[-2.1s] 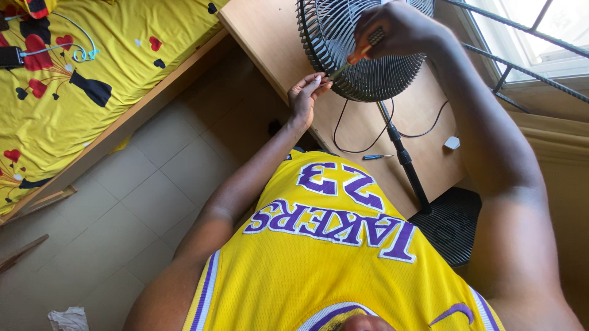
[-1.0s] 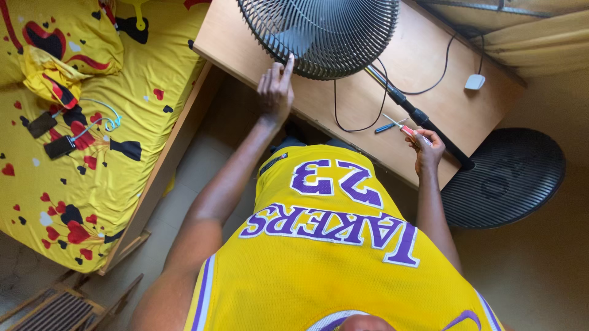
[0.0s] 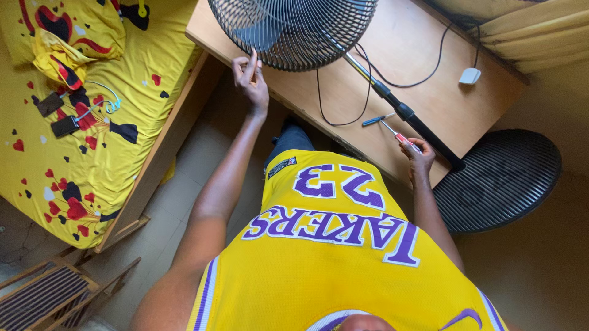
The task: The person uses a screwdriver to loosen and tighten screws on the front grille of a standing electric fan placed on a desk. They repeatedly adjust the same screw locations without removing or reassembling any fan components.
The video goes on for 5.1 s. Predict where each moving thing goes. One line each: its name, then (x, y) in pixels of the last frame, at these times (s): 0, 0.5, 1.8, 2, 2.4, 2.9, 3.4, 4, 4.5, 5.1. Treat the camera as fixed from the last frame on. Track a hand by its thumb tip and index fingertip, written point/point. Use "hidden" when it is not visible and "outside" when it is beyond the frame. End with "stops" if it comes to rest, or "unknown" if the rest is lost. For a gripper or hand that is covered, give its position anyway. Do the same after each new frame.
red patterned-handle screwdriver: (403, 140) (396, 140) (349, 152) stops
small blue screwdriver: (375, 120) (375, 120) (375, 120) (375, 120) (382, 125) (330, 117) (245, 104) (234, 101) (234, 98) (238, 98)
left hand: (258, 63)/(253, 47) (250, 55)/(248, 42) (260, 58)/(237, 46) (272, 59)/(256, 45) (284, 62)/(274, 50) (249, 45)/(259, 50) (240, 55)/(245, 53) (239, 55)/(239, 47) (242, 60)/(234, 49) (235, 55)/(234, 47)
right hand: (405, 141)/(408, 138) (396, 147)/(402, 141) (364, 122)/(360, 127) (404, 142)/(394, 153) (372, 124)/(379, 132) (356, 131)/(347, 138) (253, 77)/(253, 82) (241, 73)/(241, 73) stops

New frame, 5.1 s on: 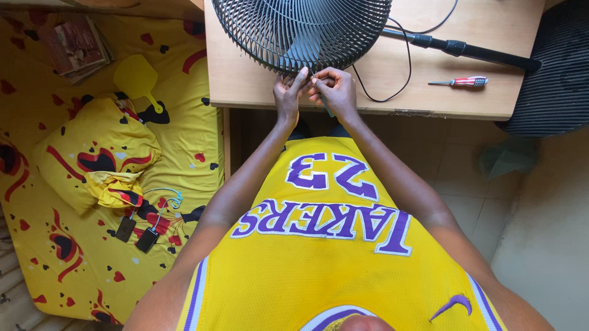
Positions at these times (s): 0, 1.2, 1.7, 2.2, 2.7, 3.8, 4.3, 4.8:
small blue screwdriver: (325, 101) (327, 102) (326, 104) (326, 103) (325, 101) (335, 101) (336, 125) (321, 81)
left hand: (302, 73)/(297, 68) (300, 69)/(298, 68) (302, 68)/(300, 69) (303, 69)/(300, 70) (304, 67)/(302, 69) (300, 56)/(289, 54) (300, 56)/(296, 53) (299, 52)/(302, 53)
right hand: (315, 79)/(313, 81) (315, 78)/(310, 77) (318, 77)/(311, 78) (317, 76)/(312, 79) (319, 69)/(313, 77) (337, 69)/(329, 75) (332, 108)/(325, 119) (318, 79)/(308, 77)

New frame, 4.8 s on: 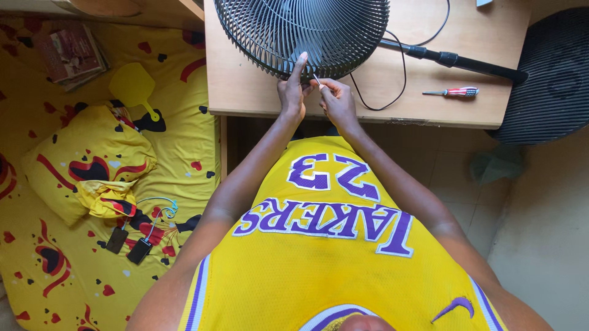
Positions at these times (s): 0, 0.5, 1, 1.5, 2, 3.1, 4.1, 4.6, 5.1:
small blue screwdriver: (321, 89) (320, 89) (321, 89) (322, 90) (321, 90) (354, 75) (338, 64) hidden hidden
left hand: (303, 59)/(305, 61) (305, 58)/(305, 61) (304, 58)/(306, 63) (305, 59)/(305, 61) (304, 58)/(303, 59) (304, 57)/(306, 58) (318, 78)/(307, 66) (326, 78)/(312, 67) (326, 78)/(311, 70)
right hand: (320, 85)/(311, 83) (320, 84)/(310, 83) (320, 85)/(312, 82) (322, 87)/(313, 82) (321, 86)/(312, 84) (349, 46)/(337, 44) (339, 65)/(342, 60) (337, 63)/(336, 59) (336, 62)/(331, 56)

